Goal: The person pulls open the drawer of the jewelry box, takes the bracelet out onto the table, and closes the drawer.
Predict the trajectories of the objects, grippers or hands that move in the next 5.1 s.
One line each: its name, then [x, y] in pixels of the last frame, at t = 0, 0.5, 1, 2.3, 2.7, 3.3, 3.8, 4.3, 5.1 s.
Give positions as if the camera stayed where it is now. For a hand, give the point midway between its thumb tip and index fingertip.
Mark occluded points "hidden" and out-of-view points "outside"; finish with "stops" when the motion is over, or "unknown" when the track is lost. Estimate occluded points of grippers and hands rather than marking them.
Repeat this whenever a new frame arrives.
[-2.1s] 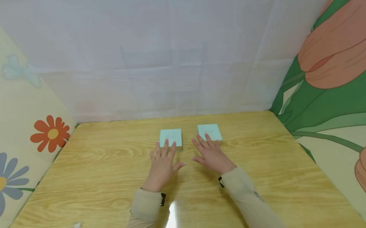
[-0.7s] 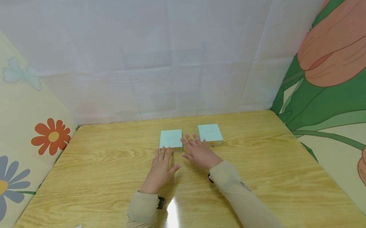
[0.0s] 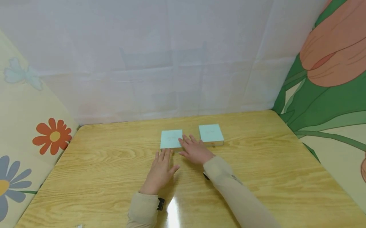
left hand: [175, 159] [175, 159] [171, 157] [171, 154] [175, 153] [177, 152] [179, 153] [178, 155] [177, 157]

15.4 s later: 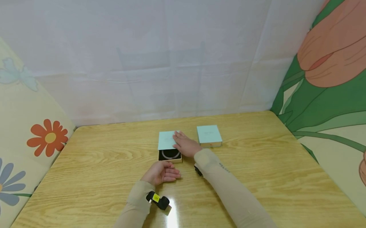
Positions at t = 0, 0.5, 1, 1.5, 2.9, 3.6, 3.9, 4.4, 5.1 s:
left hand: [174, 168] [175, 168] [175, 168] [174, 169] [174, 171] [175, 173] [174, 174] [176, 175] [169, 157]

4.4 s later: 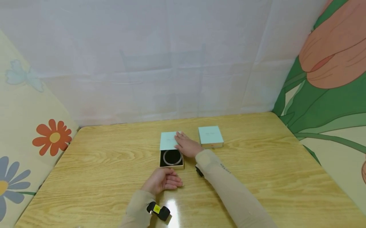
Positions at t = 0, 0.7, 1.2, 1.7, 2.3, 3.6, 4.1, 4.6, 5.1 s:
pale pink bangle bracelet: [172, 157] [172, 157] [172, 157] [174, 155] [174, 154] [170, 153] [164, 154] [161, 156] [157, 153]
left hand: [177, 175] [171, 157] [179, 160] [180, 161] [177, 162] [172, 159] [164, 155] [156, 155] [152, 153]

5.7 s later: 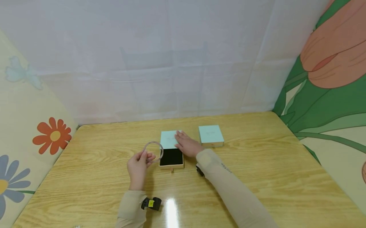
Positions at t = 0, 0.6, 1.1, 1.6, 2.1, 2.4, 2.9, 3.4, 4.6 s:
pale pink bangle bracelet: [153, 151] [149, 152] [148, 152] [148, 155] [148, 157] stops
left hand: [148, 152] [143, 153] [142, 153] [142, 155] [143, 156] [142, 157] [143, 159] [143, 164] [143, 169]

